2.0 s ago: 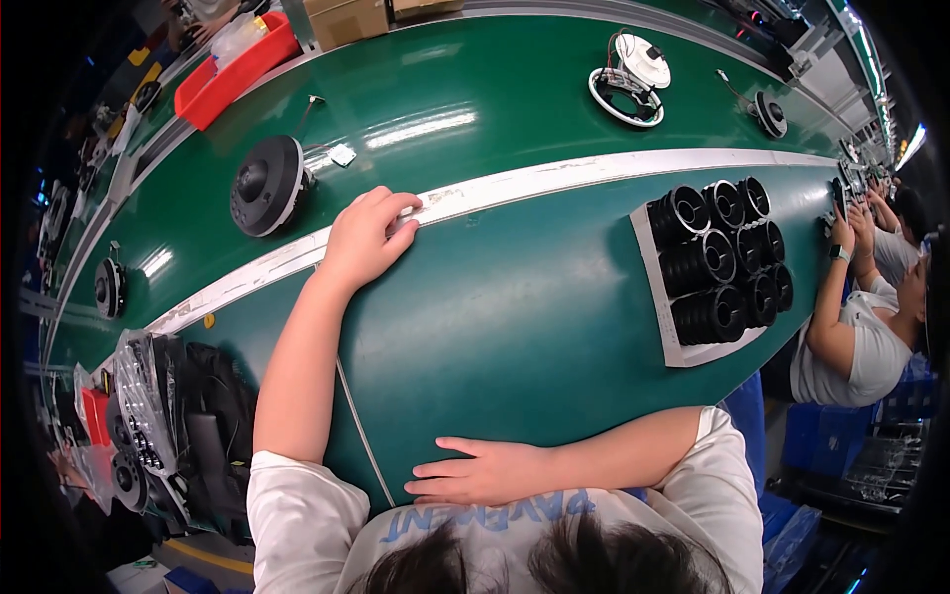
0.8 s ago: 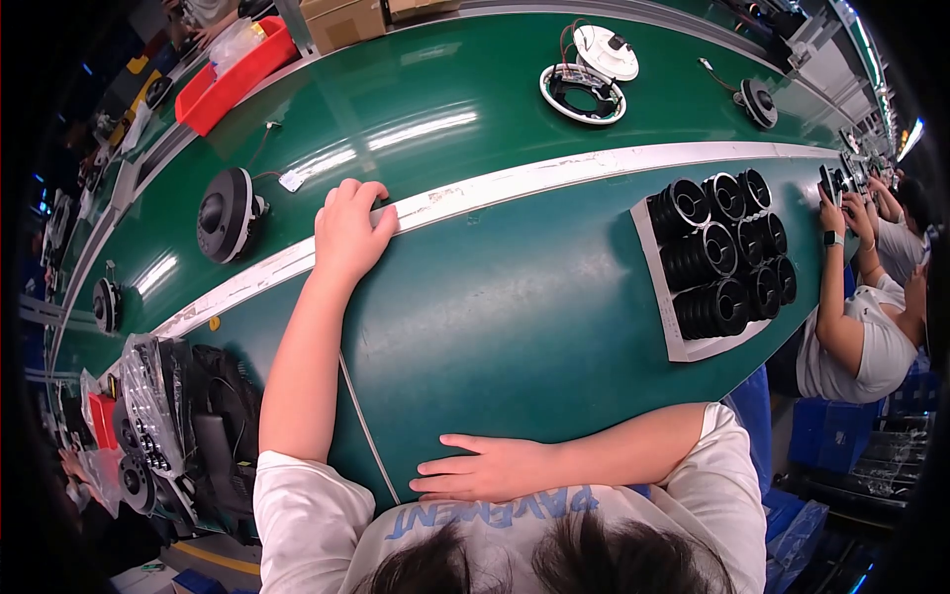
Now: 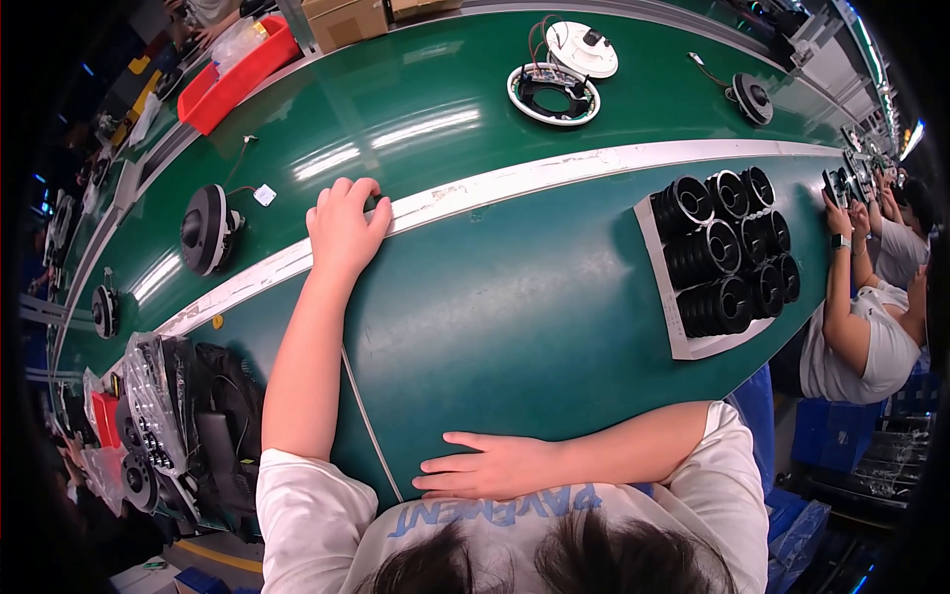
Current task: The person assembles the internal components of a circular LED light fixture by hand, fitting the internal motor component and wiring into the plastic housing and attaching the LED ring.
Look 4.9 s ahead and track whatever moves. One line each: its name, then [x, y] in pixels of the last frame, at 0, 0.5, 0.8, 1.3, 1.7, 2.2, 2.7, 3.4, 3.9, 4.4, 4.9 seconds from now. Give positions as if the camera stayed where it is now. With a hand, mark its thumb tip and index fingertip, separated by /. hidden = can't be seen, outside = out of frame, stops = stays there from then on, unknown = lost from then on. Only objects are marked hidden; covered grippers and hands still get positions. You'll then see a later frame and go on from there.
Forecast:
white ring housing with LED board: [554, 95] [554, 95] [554, 95] [554, 95] [554, 95] [554, 95] [554, 95] [382, 144] [364, 145] [235, 186] hidden
white round motor plate assembly: [582, 50] [582, 50] [582, 50] [582, 50] [582, 50] [582, 50] [582, 50] [582, 50] [582, 50] [368, 208] [522, 456]
left hand: [383, 207]/[374, 198] [383, 206]/[373, 196] [381, 206]/[369, 194] [384, 207]/[369, 184] [387, 204]/[370, 176] [391, 202]/[365, 175] [395, 198]/[377, 176] [386, 193]/[375, 177] [364, 179]/[356, 163] [329, 162]/[299, 161] [182, 393]/[194, 453]

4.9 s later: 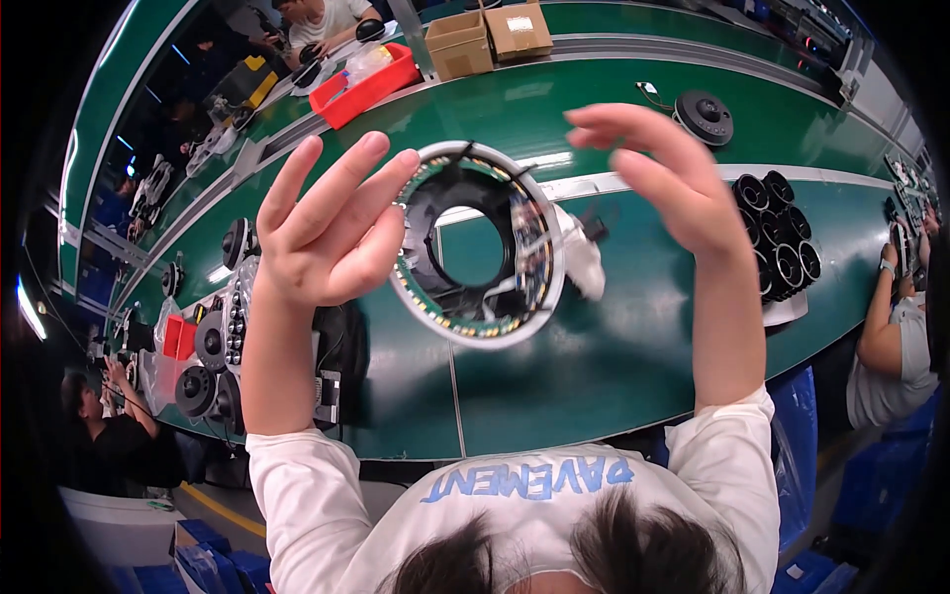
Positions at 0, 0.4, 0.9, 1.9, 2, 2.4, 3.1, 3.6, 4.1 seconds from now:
white ring housing with LED board: [472, 245] [467, 316] [463, 244] [387, 255] [375, 258] [381, 261] [380, 261] [381, 264] [370, 268]
white round motor plate assembly: [579, 255] [574, 396] [492, 374] stops
left hand: [384, 196]/[381, 221] [427, 230]/[402, 199] [506, 384]/[468, 252] [439, 310]/[422, 258] [433, 307]/[414, 259] [433, 313]/[411, 261] [442, 304]/[412, 266] [443, 314]/[422, 269] [435, 307]/[400, 270]
right hand: [621, 179]/[579, 144] [522, 255]/[481, 240] [543, 232]/[528, 184] [507, 402]/[465, 341] [501, 395]/[472, 339] [488, 372]/[477, 336] [489, 388]/[509, 350] [488, 368]/[489, 334] [488, 358]/[492, 342]

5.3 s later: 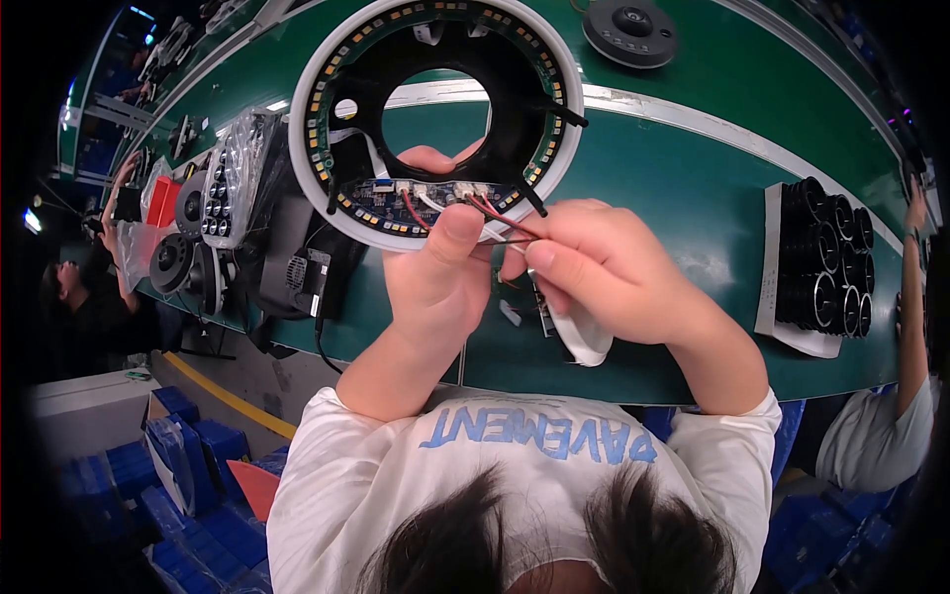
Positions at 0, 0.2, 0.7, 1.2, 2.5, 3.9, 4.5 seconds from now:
white ring housing with LED board: [435, 122] [452, 120] [450, 123] [437, 145] [486, 124] [512, 147] [547, 161]
left hand: [437, 214]/[449, 157] [422, 225]/[457, 156] [496, 229]/[465, 157] [513, 206]/[448, 169] [525, 225]/[478, 155] [505, 232]/[477, 156] [546, 246]/[509, 157]
right hand: [535, 267]/[527, 283] [558, 243]/[551, 275] [575, 237]/[566, 273] [558, 245]/[542, 217] [577, 216]/[575, 208] [798, 307]/[841, 275] [813, 297]/[852, 259]

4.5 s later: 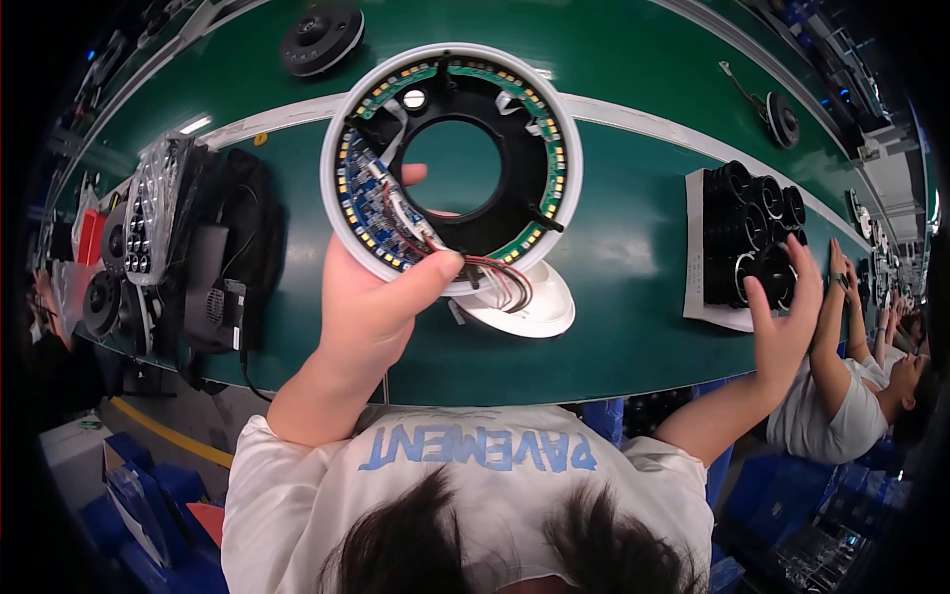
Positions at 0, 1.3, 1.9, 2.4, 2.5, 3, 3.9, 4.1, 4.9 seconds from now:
white ring housing with LED board: [453, 168] [483, 184] [492, 193] [503, 211] [509, 216] [534, 242] [509, 234] stops
white round motor plate assembly: [520, 297] [520, 297] [593, 299] [693, 282] [708, 292] [660, 272] [591, 239] [595, 242] [586, 241]
black plastic cone insert: [757, 279] [480, 185] [494, 193] [505, 209] [511, 214] [535, 239] hidden hidden hidden
left hand: [455, 259]/[414, 166] [487, 275]/[456, 183] [492, 316]/[465, 218] [508, 292]/[481, 214] [514, 294]/[486, 217] [533, 321]/[510, 234] stops
right hand: [750, 280]/[790, 239] [552, 268]/[534, 246] [556, 301]/[513, 294] [662, 312]/[663, 264] [673, 317]/[686, 266] [673, 312]/[656, 273] [644, 284]/[640, 257] [652, 286]/[656, 273] [643, 275]/[641, 230]

